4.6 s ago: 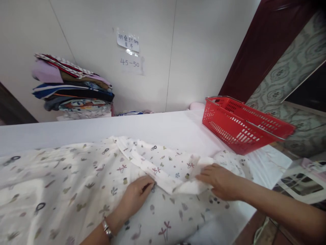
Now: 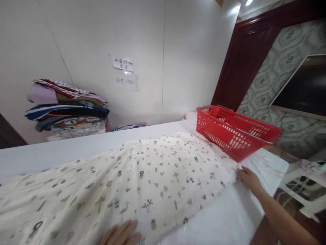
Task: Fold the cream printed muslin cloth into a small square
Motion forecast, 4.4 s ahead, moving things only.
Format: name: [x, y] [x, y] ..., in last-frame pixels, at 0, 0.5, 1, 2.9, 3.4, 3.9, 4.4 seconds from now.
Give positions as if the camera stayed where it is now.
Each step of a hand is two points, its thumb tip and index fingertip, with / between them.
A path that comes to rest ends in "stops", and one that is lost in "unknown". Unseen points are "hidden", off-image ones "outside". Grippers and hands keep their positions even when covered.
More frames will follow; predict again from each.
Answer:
cream printed muslin cloth: [127, 184] [124, 188] [127, 200] [82, 232] [83, 227] [83, 232] [104, 222]
right hand: [237, 167]/[238, 165] [244, 163]/[245, 158] [247, 170]/[252, 164] [166, 148]/[165, 150] [161, 147]/[162, 149] [197, 135]/[200, 134] [183, 151]/[185, 149]

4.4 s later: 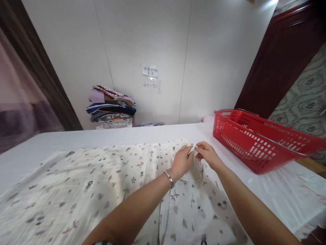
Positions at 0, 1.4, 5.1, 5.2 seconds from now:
cream printed muslin cloth: [130, 187] [148, 181] [162, 176] [162, 177]
left hand: [191, 154]/[196, 153] [181, 147]/[183, 140] [179, 141]/[179, 141] [179, 141]/[179, 140]
right hand: [195, 148]/[197, 146] [259, 132]/[255, 122] unknown

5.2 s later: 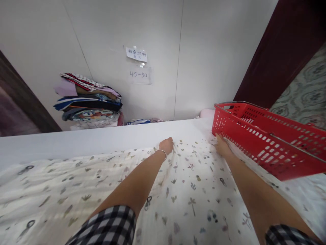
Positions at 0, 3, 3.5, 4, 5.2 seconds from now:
cream printed muslin cloth: [150, 191] [133, 201] [130, 202] [127, 203] [125, 206]
left hand: [172, 144]/[172, 142] [9, 183]/outside unknown
right hand: [216, 143]/[215, 134] [169, 166]/[169, 156] [148, 168]/[153, 158] [148, 151]/[149, 149] [141, 151]/[142, 154]

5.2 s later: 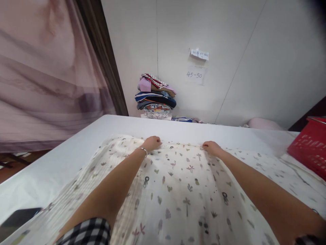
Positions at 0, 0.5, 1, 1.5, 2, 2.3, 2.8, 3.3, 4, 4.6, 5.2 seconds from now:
cream printed muslin cloth: [194, 191] [193, 191] [194, 189] [192, 183] [190, 176] [188, 176] [187, 173] [188, 171] [189, 172] stops
left hand: [161, 143]/[160, 145] [160, 144]/[160, 144] [160, 145]/[160, 145] [161, 134]/[162, 134] [161, 134]/[163, 129] [169, 148]/[168, 142] [124, 137]/[127, 136] [121, 138]/[126, 138] [123, 138]/[124, 137] [119, 134]/[122, 132] [128, 139]/[130, 137]
right hand: [204, 147]/[203, 149] [203, 148]/[204, 148] [207, 145]/[207, 147] [207, 137]/[205, 136] [205, 138]/[202, 133] [190, 152]/[189, 146] [189, 154]/[189, 147] unknown

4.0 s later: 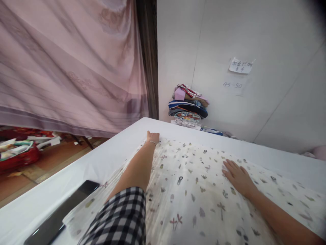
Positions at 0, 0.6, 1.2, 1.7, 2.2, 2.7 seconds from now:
left hand: [158, 139]/[158, 138] [155, 135]/[157, 134] [162, 141]/[163, 140] [160, 144]/[155, 139] [139, 149]/[139, 149] [120, 173]/[118, 172]

